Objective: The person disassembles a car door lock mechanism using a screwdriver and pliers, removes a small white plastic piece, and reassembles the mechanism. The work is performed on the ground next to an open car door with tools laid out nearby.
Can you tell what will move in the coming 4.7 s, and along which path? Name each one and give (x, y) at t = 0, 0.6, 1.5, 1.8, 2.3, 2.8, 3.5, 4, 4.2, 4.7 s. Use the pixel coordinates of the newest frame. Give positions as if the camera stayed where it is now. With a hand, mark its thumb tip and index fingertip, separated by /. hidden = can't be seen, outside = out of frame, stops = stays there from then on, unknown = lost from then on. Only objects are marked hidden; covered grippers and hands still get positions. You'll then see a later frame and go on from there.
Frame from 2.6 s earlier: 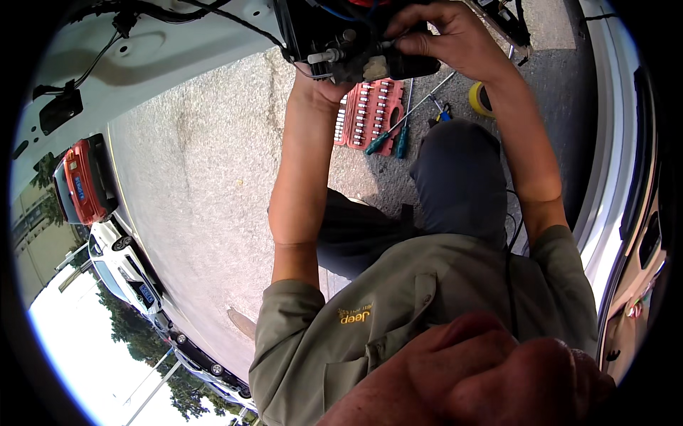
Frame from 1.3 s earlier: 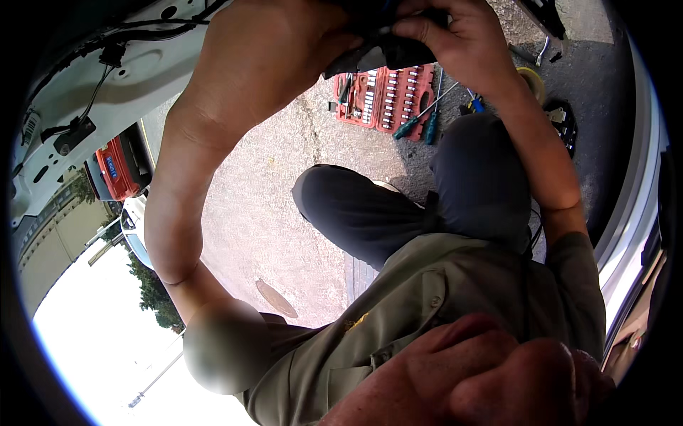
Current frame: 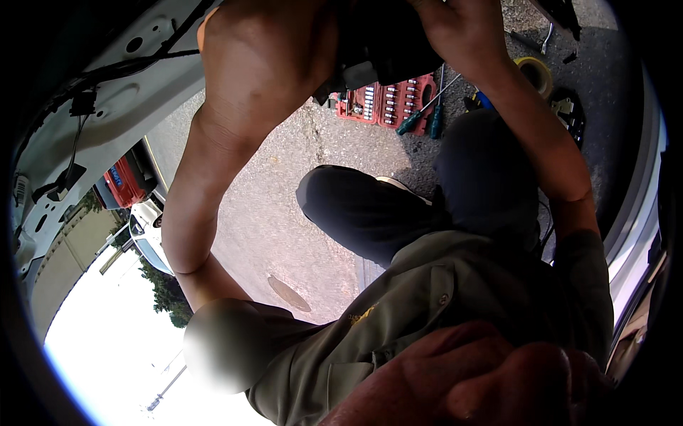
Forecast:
black and silver door lock mechanism: (378, 45) (375, 40) (351, 31) (360, 20) (398, 19) (379, 37) (370, 37) (363, 26) (362, 23) (357, 20)
red and black door handle carrier with cable: hidden hidden hidden outside (541, 13) (562, 27) (532, 5) (519, 8) (485, 1) (469, 12)
left hand: (321, 2)/outside outside (263, 74)/(329, 11) (269, 40)/outside (304, 22)/outside (323, 50)/(365, 16) (326, 43)/(357, 20) (321, 44)/(349, 16) (319, 43)/(344, 6) (310, 44)/(343, 7)
right hand: outside (393, 2)/outside outside outside outside (408, 1)/outside (445, 52)/(454, 39) (465, 92)/(477, 71) (468, 102)/(473, 82) (454, 108)/(449, 86)

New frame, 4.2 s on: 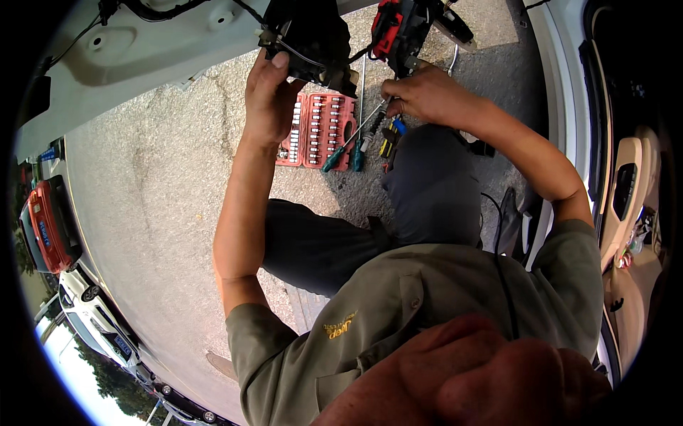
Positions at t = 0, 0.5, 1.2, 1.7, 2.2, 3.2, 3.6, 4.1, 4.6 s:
black and silver door lock mechanism: (309, 45) (304, 44) (301, 55) (303, 56) (305, 53) (305, 57) (309, 62) (310, 65) (316, 67)
red and black door handle carrier with cable: (399, 32) (390, 46) (385, 53) (389, 58) (412, 62) (421, 56) (382, 56) (396, 39) (396, 39)
left hand: (275, 56)/(293, 34) (265, 59)/(292, 35) (255, 69)/(286, 41) (258, 68)/(287, 38) (244, 70)/(277, 41) (243, 73)/(278, 44) (274, 61)/(292, 48) (276, 61)/(294, 49) (279, 56)/(298, 47)
right hand: (390, 114)/(392, 97) (377, 126)/(370, 109) (374, 124)/(355, 104) (400, 68)/(401, 70) (404, 51)/(396, 49) (439, 22)/(425, 13) (441, 34)/(432, 25) (464, 44)/(458, 54) (354, 85)/(344, 60)

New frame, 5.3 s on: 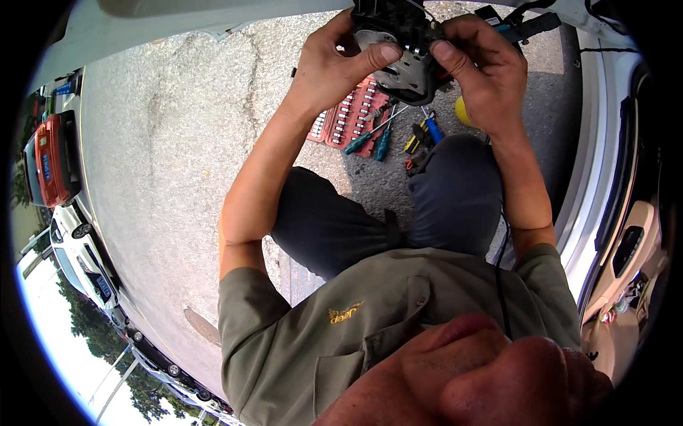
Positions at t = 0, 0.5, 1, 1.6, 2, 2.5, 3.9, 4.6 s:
black and silver door lock mechanism: (397, 51) (398, 62) (381, 67) (393, 59) (387, 69) (384, 66) (390, 72) hidden
blue-handled pry screwdriver: (432, 127) (432, 127) (432, 127) (432, 127) (432, 127) (432, 127) (432, 127) (472, 119)
left hand: (388, 51)/(370, 23) (370, 39)/(408, 35) (341, 27)/(390, 28) (391, 33)/(389, 15) (373, 22)/(399, 32) (375, 24)/(387, 25) (375, 25)/outside unknown
right hand: (438, 49)/(441, 33) (437, 46)/(433, 28) (425, 42)/(428, 33) (446, 46)/(444, 33) (441, 41)/(439, 30) (436, 35)/(436, 24) (441, 123)/(443, 118) (471, 128)/(473, 112)

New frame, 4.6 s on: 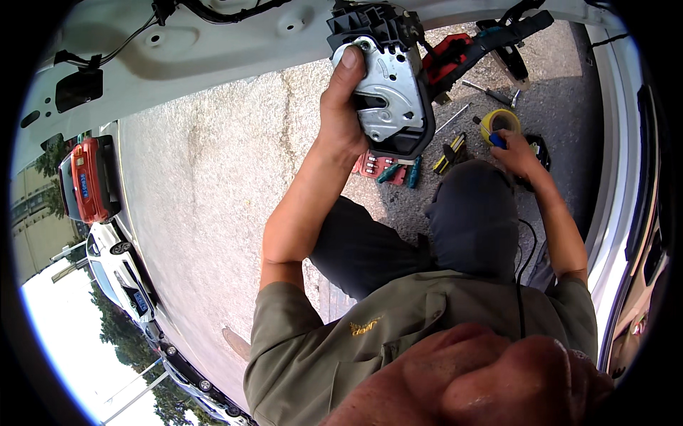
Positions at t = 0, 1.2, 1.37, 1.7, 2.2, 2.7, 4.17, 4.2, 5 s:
black and silver door lock mechanism: hidden (399, 65) (398, 60) (396, 55) (401, 55) (415, 56) (367, 51) (363, 53) (349, 50)
blue-handled pry screwdriver: (497, 140) hidden hidden (646, 163) (599, 147) (578, 141) (540, 93) (539, 86) (474, 31)
right hand: (497, 149)/(497, 132) (528, 138)/(513, 101) (525, 134)/(507, 93) (516, 104)/(489, 63) (498, 98)/(473, 60) (497, 85)/(470, 49) (517, 118)/(485, 99) (514, 108)/(484, 88) (486, 52)/(450, 29)

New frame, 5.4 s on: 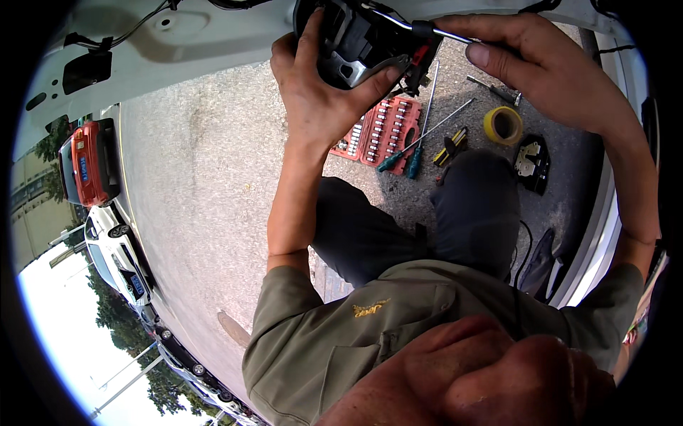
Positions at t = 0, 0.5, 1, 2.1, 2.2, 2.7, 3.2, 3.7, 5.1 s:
black and silver door lock mechanism: (352, 45) (355, 36) (366, 39) (276, 160) (274, 165) (270, 150) (276, 111) (284, 118) (264, 163)
red and black door handle carrier with cable: (418, 64) (418, 64) (418, 64) (418, 64) (418, 64) (418, 64) (418, 64) (343, 96) (330, 98)
blue-handled pry screwdriver: (463, 39) (452, 49) (439, 40) (484, 81) (481, 91) (469, 105) (458, 121) stops
left hand: (392, 78)/(313, 20) (404, 61)/(314, 19) (413, 62)/(323, 22) (287, 169)/(251, 150) (279, 172)/(252, 153) (272, 167)/(252, 137) (313, 154)/(248, 101) (316, 159)/(255, 108) (230, 174)/(255, 131)
right hand: (476, 53)/(445, 27) (456, 65)/(434, 31) (444, 57)/(425, 28) (485, 86)/(489, 79) (486, 95)/(489, 91) (471, 114)/(478, 107) (321, 59)/(332, 36) (319, 43)/(328, 39) (339, 25)/(347, 11)

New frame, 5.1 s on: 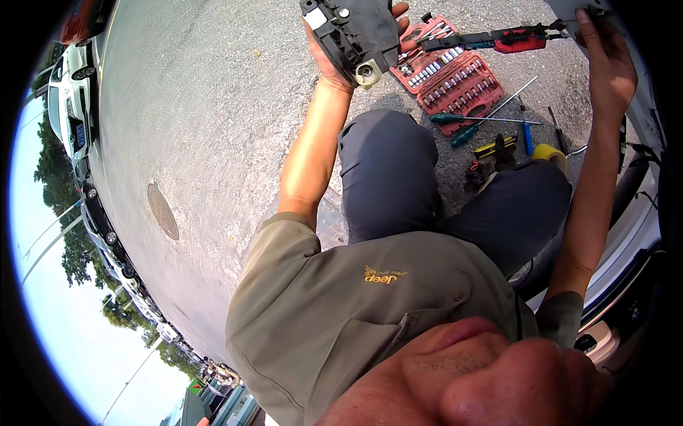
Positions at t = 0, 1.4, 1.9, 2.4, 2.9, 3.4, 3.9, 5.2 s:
black and silver door lock mechanism: (354, 34) (365, 41) (367, 44) (338, 73) (336, 78) (324, 81) (327, 73) (432, 138)
red and black door handle carrier with cable: (502, 40) (515, 52) (515, 54) (511, 49) stops
left hand: (296, 20)/outside outside (325, 17)/(383, 5) (308, 64)/(336, 58) (301, 71)/(323, 71) (315, 88)/(307, 92) (315, 74)/(308, 84) (432, 133)/(423, 123)
right hand: (582, 23)/(588, 21) (590, 22)/(596, 23) (596, 24)/(601, 22) (600, 87)/(599, 82) (570, 104)/(570, 103) (546, 90)/(544, 93) (569, 161)/(570, 160) (506, 198)/(500, 199)

